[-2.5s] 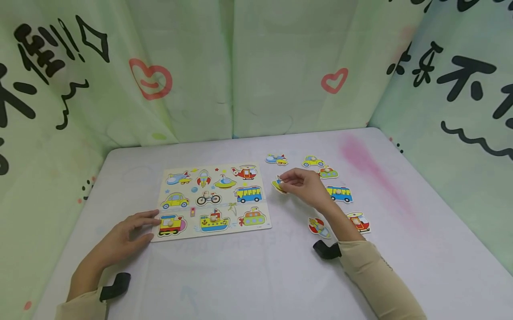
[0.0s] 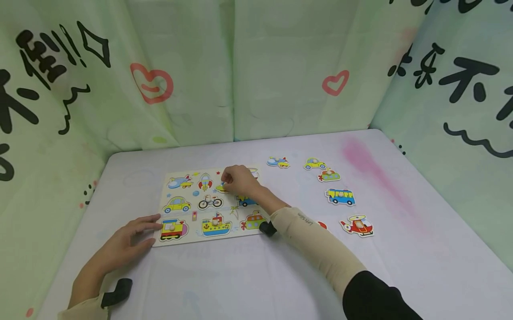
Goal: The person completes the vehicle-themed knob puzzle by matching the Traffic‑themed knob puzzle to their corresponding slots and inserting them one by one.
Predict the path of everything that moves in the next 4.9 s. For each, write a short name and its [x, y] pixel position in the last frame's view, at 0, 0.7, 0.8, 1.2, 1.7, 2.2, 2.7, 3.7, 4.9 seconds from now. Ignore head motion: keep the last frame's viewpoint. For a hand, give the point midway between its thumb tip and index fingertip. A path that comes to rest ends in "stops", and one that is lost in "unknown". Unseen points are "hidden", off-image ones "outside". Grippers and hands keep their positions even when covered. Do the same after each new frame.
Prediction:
blue airplane puzzle piece: [278, 163] [278, 163] [278, 163] [278, 163] [278, 163] [278, 163] [276, 162] [275, 161] [245, 171]
right hand: [231, 184] [232, 181] [233, 178] [245, 168] [262, 162] [279, 156] [284, 158] [283, 158] [253, 167]

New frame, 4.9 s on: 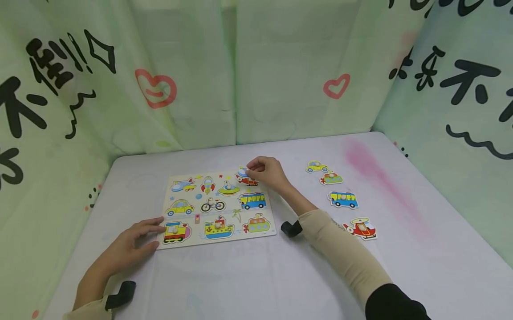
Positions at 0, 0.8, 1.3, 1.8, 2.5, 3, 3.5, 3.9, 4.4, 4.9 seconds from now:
blue airplane puzzle piece: [246, 173] [197, 184] [186, 185] stops
right hand: [254, 170] [207, 181] [197, 182] [192, 181] [189, 182] [190, 182] [190, 180] [193, 175] [202, 171] [220, 164]

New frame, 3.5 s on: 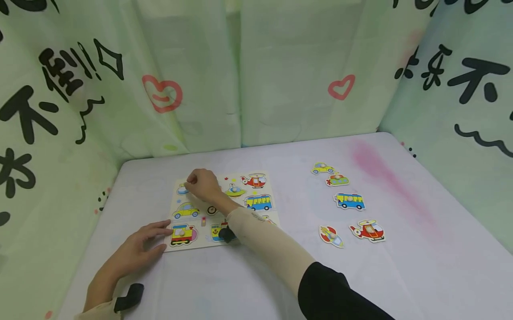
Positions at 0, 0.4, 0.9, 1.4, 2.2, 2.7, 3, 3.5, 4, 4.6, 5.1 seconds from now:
right hand: [196, 183] [198, 178] [208, 174] [226, 166] [264, 157] [286, 155] [295, 155] [310, 156] [321, 161] [327, 164] [327, 165]

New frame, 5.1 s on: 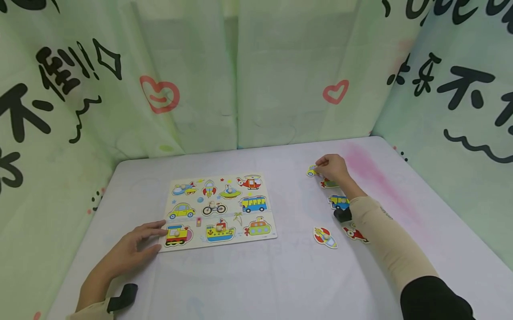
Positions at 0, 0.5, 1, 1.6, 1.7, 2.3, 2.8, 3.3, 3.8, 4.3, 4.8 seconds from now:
yellow car puzzle piece: [317, 171] [318, 170] [312, 167] [302, 174] [299, 174] [292, 174] [283, 177] [270, 183] [248, 191] [220, 199] [202, 206]
right hand: [321, 168] [322, 165] [319, 164] [307, 170] [305, 171] [298, 170] [289, 173] [277, 179] [256, 188] [230, 196] [211, 201]

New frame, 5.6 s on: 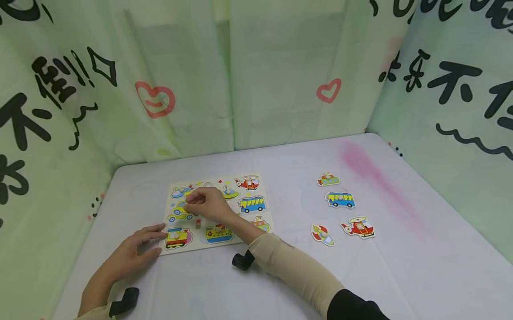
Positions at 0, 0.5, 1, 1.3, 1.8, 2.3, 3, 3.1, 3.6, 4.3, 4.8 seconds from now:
right hand: [194, 204] [189, 205] [188, 209] [187, 210] [188, 209] [189, 209] [188, 204] [190, 202] [208, 191] [239, 183] [263, 177]

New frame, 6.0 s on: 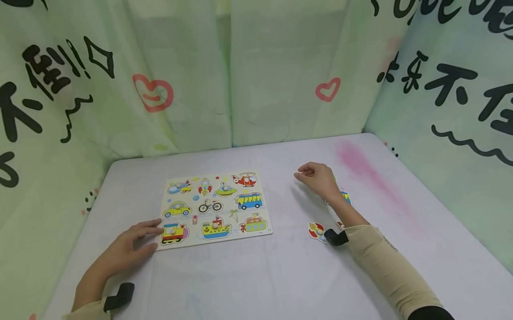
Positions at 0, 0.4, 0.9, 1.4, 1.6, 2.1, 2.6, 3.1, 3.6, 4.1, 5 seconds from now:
green submarine puzzle piece: [325, 178] [325, 178] [325, 178] [325, 178] [324, 178] [325, 179] [325, 178] [324, 175] [324, 175] [319, 174] [302, 181]
right hand: [303, 173] [316, 174] [327, 177] [330, 176] [329, 177] [330, 177] [331, 176] [332, 173] [332, 175] [327, 174] [309, 181]

